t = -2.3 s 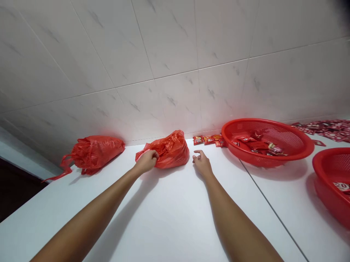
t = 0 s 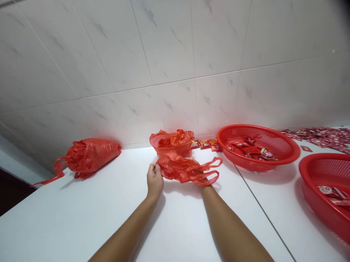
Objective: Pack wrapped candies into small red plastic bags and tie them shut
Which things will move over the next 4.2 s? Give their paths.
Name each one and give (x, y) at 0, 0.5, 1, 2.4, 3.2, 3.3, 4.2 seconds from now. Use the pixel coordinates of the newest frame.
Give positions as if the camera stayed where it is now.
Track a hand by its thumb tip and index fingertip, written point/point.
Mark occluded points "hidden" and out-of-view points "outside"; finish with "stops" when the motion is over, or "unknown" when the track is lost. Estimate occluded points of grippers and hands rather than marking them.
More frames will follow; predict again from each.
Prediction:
small empty red plastic bag: (183, 168) (188, 182) (194, 166) (176, 164) (183, 166) (180, 169) (174, 179)
left hand: (158, 163)/(160, 170) (183, 171)/(188, 164) (187, 162)/(180, 151) (166, 169)/(166, 169) (184, 183)/(189, 179) (179, 179)/(180, 176) (171, 191)/(164, 187)
right hand: (190, 156)/(185, 158) (190, 165)/(188, 164) (201, 156)/(201, 155) (178, 172)/(172, 171) (181, 182)/(186, 164) (178, 187)/(185, 168) (177, 192)/(182, 170)

